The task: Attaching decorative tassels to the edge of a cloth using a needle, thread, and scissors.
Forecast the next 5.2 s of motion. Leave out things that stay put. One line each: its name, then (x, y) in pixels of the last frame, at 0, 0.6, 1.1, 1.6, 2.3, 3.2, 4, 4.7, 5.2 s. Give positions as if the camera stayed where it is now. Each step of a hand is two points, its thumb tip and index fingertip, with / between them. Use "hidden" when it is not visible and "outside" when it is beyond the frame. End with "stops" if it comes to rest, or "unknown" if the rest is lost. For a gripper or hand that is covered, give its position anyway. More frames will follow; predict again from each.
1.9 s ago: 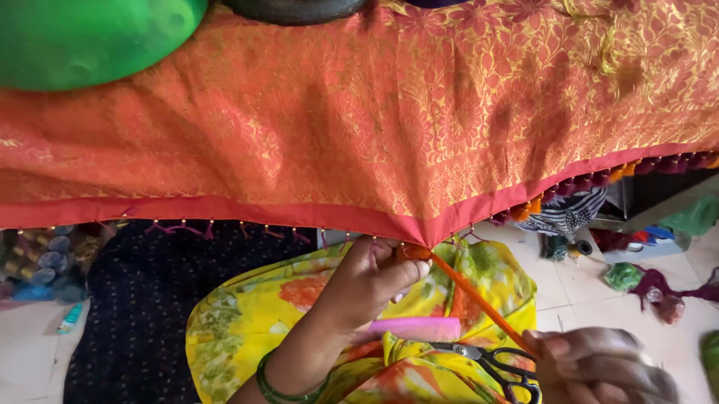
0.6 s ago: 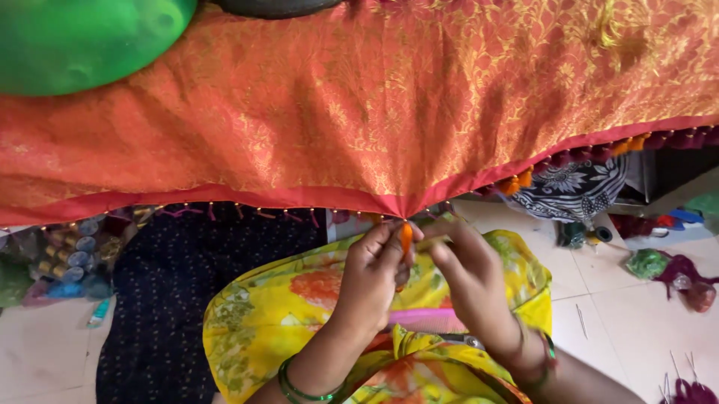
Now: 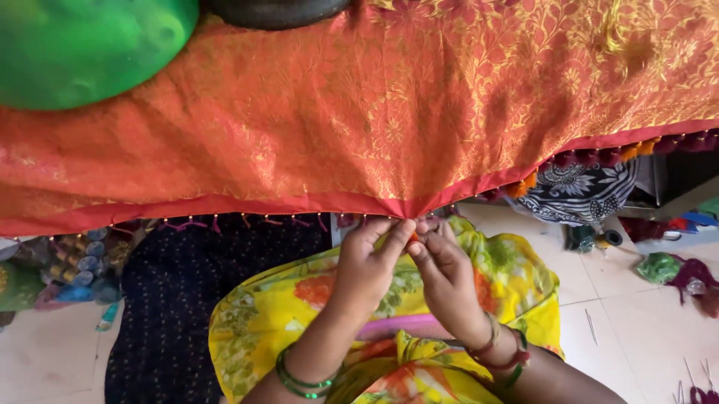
orange thread tassel: (413, 238) (402, 239) (392, 240) (391, 242) (390, 246) hidden (397, 227) (412, 257) (414, 251)
pink plastic comb: (404, 328) (404, 328) (391, 338) (487, 260) (475, 265) (550, 312) (412, 349) stops
left hand: (409, 224)/(420, 226) (394, 226)/(400, 222) (398, 223)/(408, 221) (402, 221)/(414, 226) (397, 220)/(410, 231) (393, 230)/(372, 247) (402, 235)/(406, 231) (411, 229)/(419, 227) (397, 235)/(392, 228)
right hand: (410, 244)/(405, 242) (399, 238)/(392, 245) (416, 347)/(401, 313) (479, 245)/(442, 234) (465, 256)/(438, 268) (528, 312)/(528, 280) (436, 263)/(436, 253) (416, 249)/(414, 257) (419, 238)/(409, 255)

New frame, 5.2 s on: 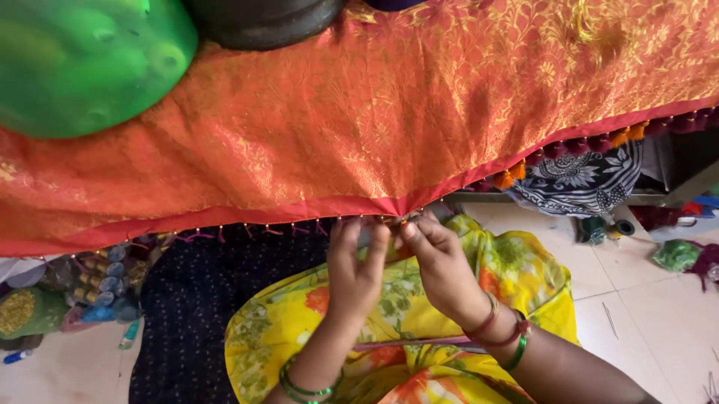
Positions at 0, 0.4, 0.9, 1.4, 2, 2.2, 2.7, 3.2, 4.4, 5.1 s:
orange thread tassel: (402, 241) (413, 246) (410, 243) (394, 234) (399, 235) (399, 244) (398, 249) (400, 247) (386, 242) (388, 243)
pink plastic comb: (413, 342) (413, 342) (413, 342) (413, 342) (413, 342) (413, 342) (413, 342) (413, 342) (468, 249) (479, 246)
left hand: (382, 226)/(378, 220) (395, 213)/(405, 210) (378, 231)/(389, 216) (392, 228)/(405, 229) (379, 222)/(393, 222) (398, 219)/(407, 219) (378, 229)/(383, 221) (395, 221)/(405, 217) (385, 215)/(401, 222) (388, 214)/(401, 219)
right hand: (408, 229)/(400, 247) (435, 237)/(411, 259) (421, 252)/(413, 273) (403, 269)/(407, 255) (399, 231)/(395, 241) (399, 246)/(399, 236) (400, 229)/(393, 245) (403, 237)/(397, 246) (480, 263)/(444, 252) (483, 251)/(459, 235)

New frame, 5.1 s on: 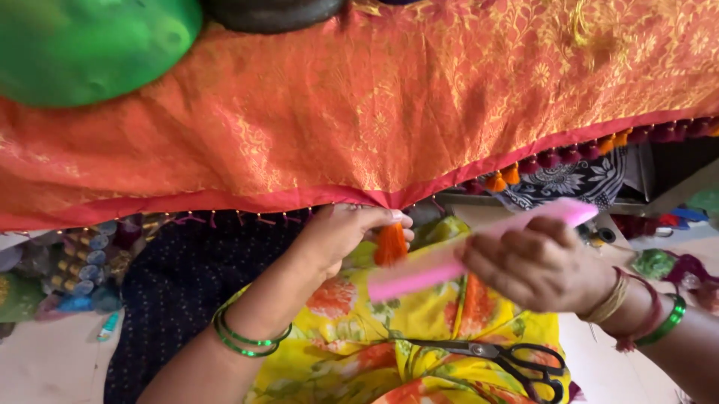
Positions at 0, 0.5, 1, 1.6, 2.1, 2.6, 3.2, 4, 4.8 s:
orange thread tassel: (390, 244) (394, 241) (400, 255) (401, 260) (390, 257) (397, 246) (398, 244) (394, 240) (391, 240)
pink plastic comb: (481, 250) (458, 303) (411, 339) stops
thin gold thread strand: hidden hidden hidden hidden hidden (584, 18) (584, 29) (470, 269) (457, 239)
left hand: (392, 214)/(404, 221) (397, 214)/(410, 225) (400, 252)/(412, 254) (399, 240)/(412, 234) (394, 236)/(400, 229) (400, 234)/(400, 228) (397, 231)/(400, 227) (379, 220)/(394, 218) (380, 221)/(394, 221)
right hand: (487, 255)/(465, 237) (468, 311)/(450, 293) (412, 222)/(404, 237) (406, 246)/(393, 253) (583, 168)/(571, 177) outside (621, 17)/(610, 25) (522, 268)/(516, 270) (632, 270)/(604, 277)

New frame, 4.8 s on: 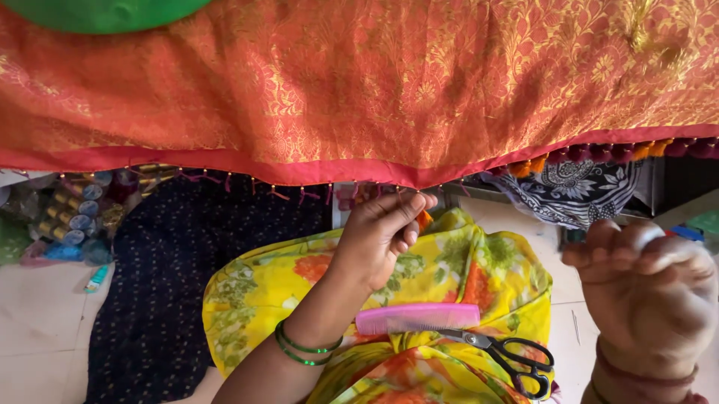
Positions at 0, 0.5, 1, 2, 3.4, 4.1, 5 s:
orange thread tassel: (421, 221) (424, 219) (426, 216) (427, 216) hidden (428, 223) (415, 236)
thin gold thread strand: (494, 228) (463, 240) (436, 251) (438, 255) hidden (436, 244) (441, 209)
left hand: (413, 200)/(426, 203) (425, 217)/(439, 211) (418, 199)/(432, 201) (422, 200)/(435, 202) (425, 208)/(438, 210) (427, 205)/(438, 207) (434, 222)/(436, 224)
right hand: (682, 280)/(650, 283) (435, 273)/(420, 220) (489, 292)/(476, 255) (455, 266)/(477, 263) (434, 267)/(417, 229) (447, 300)/(440, 253) (463, 196)/(453, 188)

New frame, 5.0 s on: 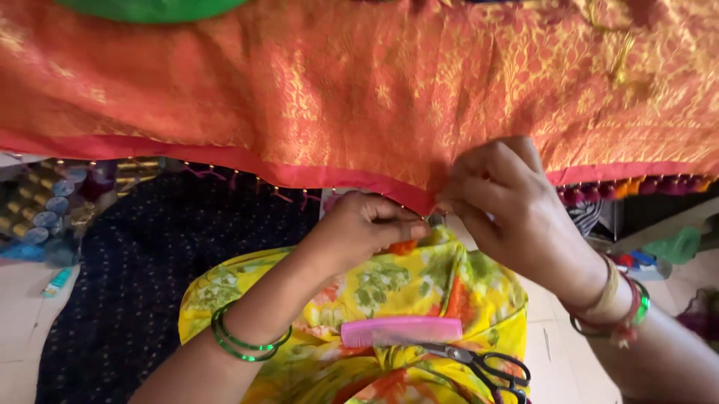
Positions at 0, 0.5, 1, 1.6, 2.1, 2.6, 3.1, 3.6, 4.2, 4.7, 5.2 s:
orange thread tassel: (403, 244) (408, 207) (389, 223) (393, 215) (405, 215) (416, 216) (416, 213) (409, 212) (401, 210) (417, 219) (413, 227)
thin gold thread strand: (431, 218) (411, 214) (415, 210) (421, 224) (426, 221) (430, 219) (422, 214) (422, 221) (422, 218) (422, 215) (412, 209)
left hand: (422, 231)/(423, 232) (401, 209)/(406, 202) (407, 217)/(405, 215) (405, 214)/(403, 208) (396, 221)/(399, 206) (412, 223)/(415, 218) (412, 222)/(414, 216) (408, 219)/(408, 215) (396, 222)/(398, 210) (413, 222)/(414, 214) (404, 214)/(399, 212)
right hand: (455, 205)/(447, 196) (396, 196)/(388, 187) (418, 195)/(410, 183) (448, 236)/(428, 226) (409, 195)/(401, 191) (444, 221)/(442, 213) (440, 224)/(435, 209) (450, 245)/(432, 227) (405, 195)/(396, 189) (436, 213)/(433, 210) (423, 214)/(418, 216)

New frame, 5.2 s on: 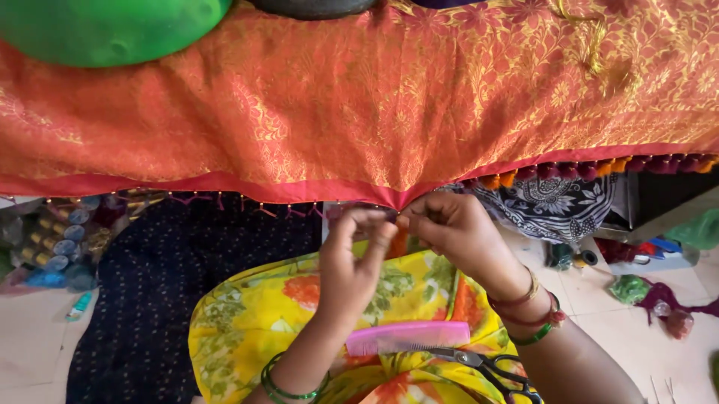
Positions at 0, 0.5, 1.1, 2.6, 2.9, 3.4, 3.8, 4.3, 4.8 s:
orange thread tassel: (399, 236) (392, 233) (395, 228) (396, 230) (394, 242) (409, 251) (405, 235) (401, 224) (399, 226)
thin gold thread strand: (395, 218) (389, 221) (403, 231) (395, 226) (390, 223) (404, 240) (408, 238) (406, 230) (398, 223)
left hand: (386, 225)/(381, 223) (377, 224)/(371, 219) (404, 241)/(399, 235) (393, 237)/(386, 236) (384, 236)/(383, 234) (399, 246)/(399, 248) (398, 259)/(400, 253) (404, 244)/(411, 229) (377, 231)/(383, 218)
right hand: (407, 222)/(404, 224) (406, 223)/(403, 223) (416, 233)/(415, 226) (402, 227)/(398, 204) (405, 235)/(389, 217) (416, 249)/(413, 234) (424, 212)/(421, 208) (413, 238)/(413, 231) (421, 225)/(418, 217)

